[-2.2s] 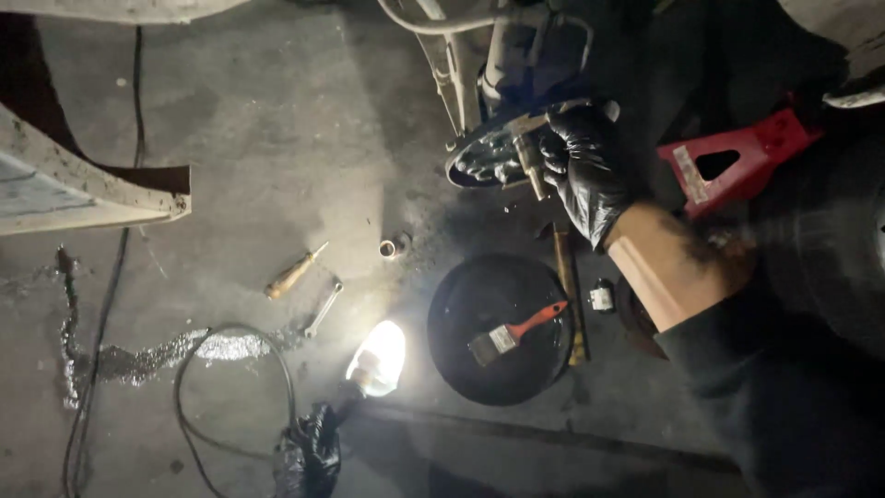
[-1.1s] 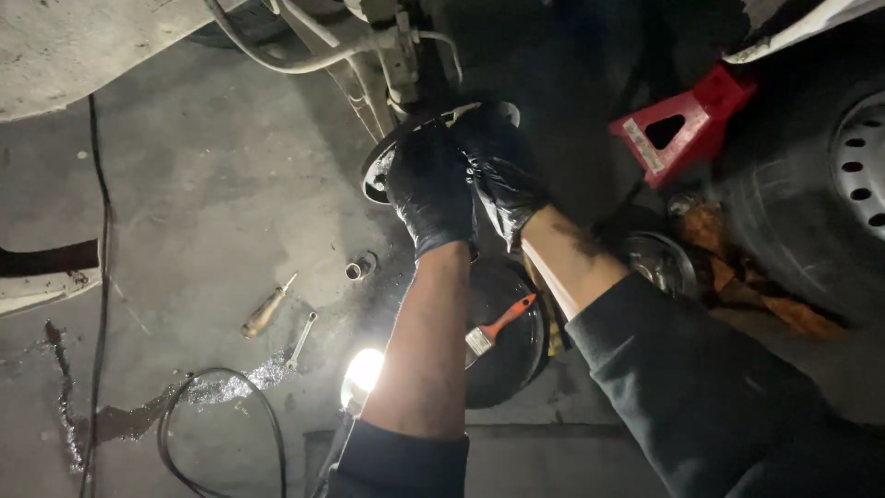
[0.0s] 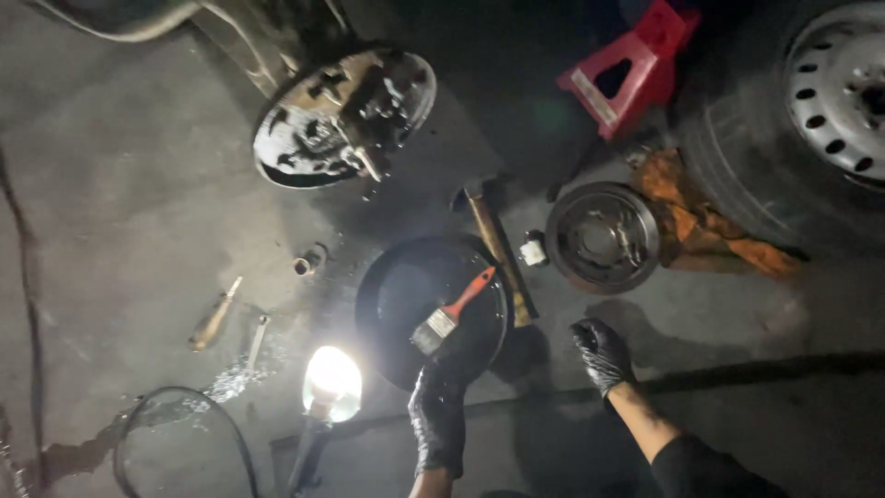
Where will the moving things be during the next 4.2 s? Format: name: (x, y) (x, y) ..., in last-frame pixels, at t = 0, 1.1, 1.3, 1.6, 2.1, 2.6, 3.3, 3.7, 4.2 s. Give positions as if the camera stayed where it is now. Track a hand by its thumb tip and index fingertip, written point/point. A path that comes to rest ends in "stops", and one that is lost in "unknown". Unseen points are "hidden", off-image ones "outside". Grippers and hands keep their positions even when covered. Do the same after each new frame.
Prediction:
silver brake wheel cylinder: (532, 250) (525, 252) (519, 251) (490, 264) (368, 170) (317, 130) (302, 139) (322, 118) (341, 121)
right hand: (571, 329)/(574, 326) (531, 265)/(513, 237) (520, 272)/(510, 237) (491, 300)/(476, 242) (367, 235)/(354, 159) (321, 98)/(296, 106) (275, 168)/(285, 103) (289, 161)/(320, 93) (367, 70)/(339, 89)

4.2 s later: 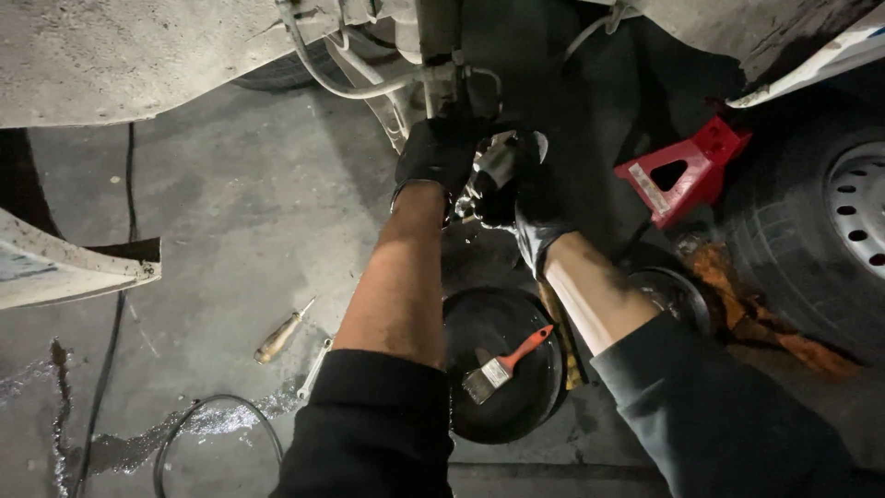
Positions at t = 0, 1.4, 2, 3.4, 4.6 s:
left hand: (475, 121)/(463, 127) (472, 115)/(468, 123) (485, 134)/(475, 131) (463, 112)/(464, 115) (454, 126)/(456, 127)
right hand: (528, 133)/(500, 144) (482, 167)/(490, 139) (480, 178)/(498, 140) (510, 147)/(512, 132) (487, 163)/(494, 160)

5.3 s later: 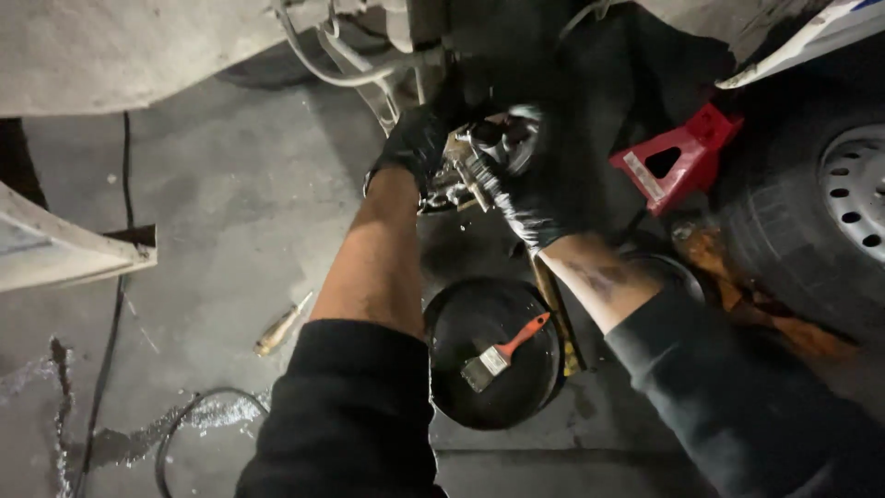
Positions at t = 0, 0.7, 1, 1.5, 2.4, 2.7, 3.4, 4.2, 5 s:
silver brake wheel cylinder: (491, 140) (482, 146) (496, 138) (498, 122) (497, 133) (497, 132) (498, 128) (513, 119) (503, 125)
left hand: (498, 103)/(488, 74) (431, 113)/(417, 106) (440, 63)/(428, 44) (430, 65)/(418, 46) (383, 145)/(374, 127) (380, 146)/(371, 126) (386, 149)/(376, 129) stops
right hand: (484, 130)/(487, 123) (495, 131)/(489, 128) (476, 135)/(484, 129) (509, 123)/(499, 124) (508, 121)/(502, 115) (518, 114)/(502, 119) (512, 112)/(500, 112) (537, 102)/(519, 95) (501, 123)/(506, 105)

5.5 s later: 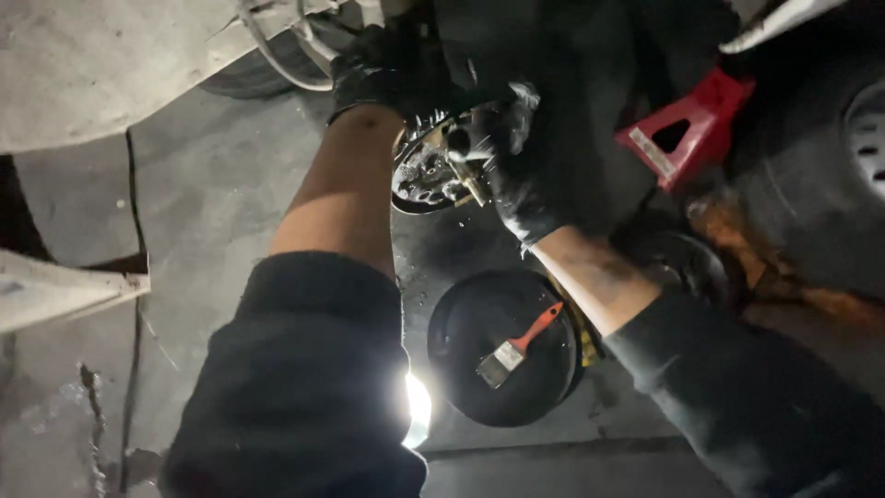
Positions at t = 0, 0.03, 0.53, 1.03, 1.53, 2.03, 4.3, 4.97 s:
left hand: (382, 169)/(372, 149) (382, 169)/(372, 149) (404, 75)/(392, 55) (402, 63)/(391, 43) (408, 70)/(393, 43) (406, 79)/(394, 50) unknown
right hand: (453, 145)/(459, 126) (455, 142)/(460, 125) (449, 153)/(460, 128) (453, 163)/(472, 125) (479, 171)/(476, 161) (463, 146)/(460, 134) (463, 138)/(465, 127) (458, 137)/(459, 128)

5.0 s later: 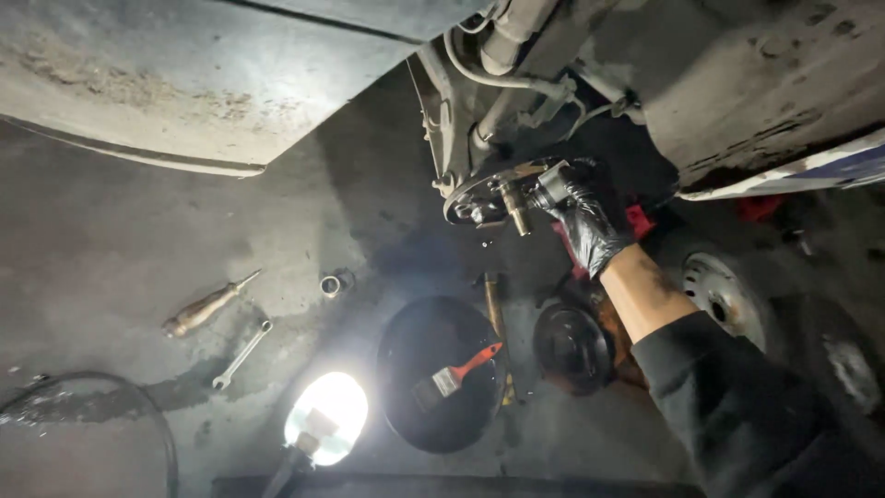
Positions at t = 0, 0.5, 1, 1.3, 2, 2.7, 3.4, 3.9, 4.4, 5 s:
silver brake wheel cylinder: (552, 187) (545, 190) (555, 190) (556, 198) (590, 204) (609, 203) hidden hidden hidden hidden
right hand: (566, 171)/(563, 164) (551, 191)/(568, 164) (548, 204)/(576, 157) (553, 212)/(572, 183) (576, 210)/(590, 193) (590, 210)/(601, 191) (589, 212)/(593, 186) (599, 213)/(596, 200) (596, 213)/(605, 198) (592, 215)/(604, 194)

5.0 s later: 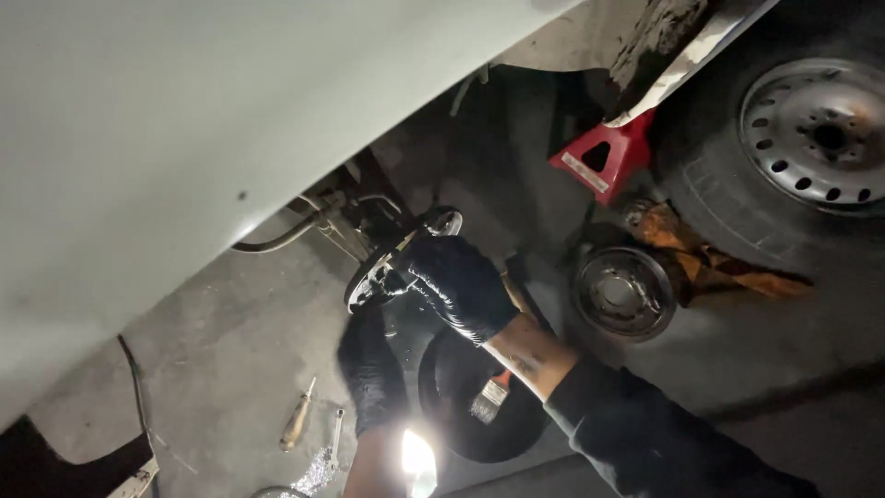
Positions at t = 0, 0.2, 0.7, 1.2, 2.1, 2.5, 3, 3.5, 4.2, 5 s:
silver brake wheel cylinder: hidden (411, 267) (404, 266) (410, 267) (401, 266) (402, 256) (391, 270) (395, 265) (377, 274) (389, 256)
left hand: (372, 313)/(378, 298) (346, 289)/(368, 257) (338, 278)/(380, 248) (353, 280)/(383, 255) (417, 263)/(403, 246) (403, 255)/(403, 242) (410, 276)/(380, 255) (379, 251)/(387, 237) (395, 256)/(388, 240) (386, 254)/(389, 244)
right hand: (412, 281)/(403, 261) (417, 279)/(402, 264) (410, 284)/(405, 262) (401, 280)/(411, 250) (403, 279)/(404, 250) (404, 278)/(414, 239) (392, 270)/(401, 244) (378, 281)/(384, 252) (368, 291)/(350, 263) (386, 289)/(373, 264)

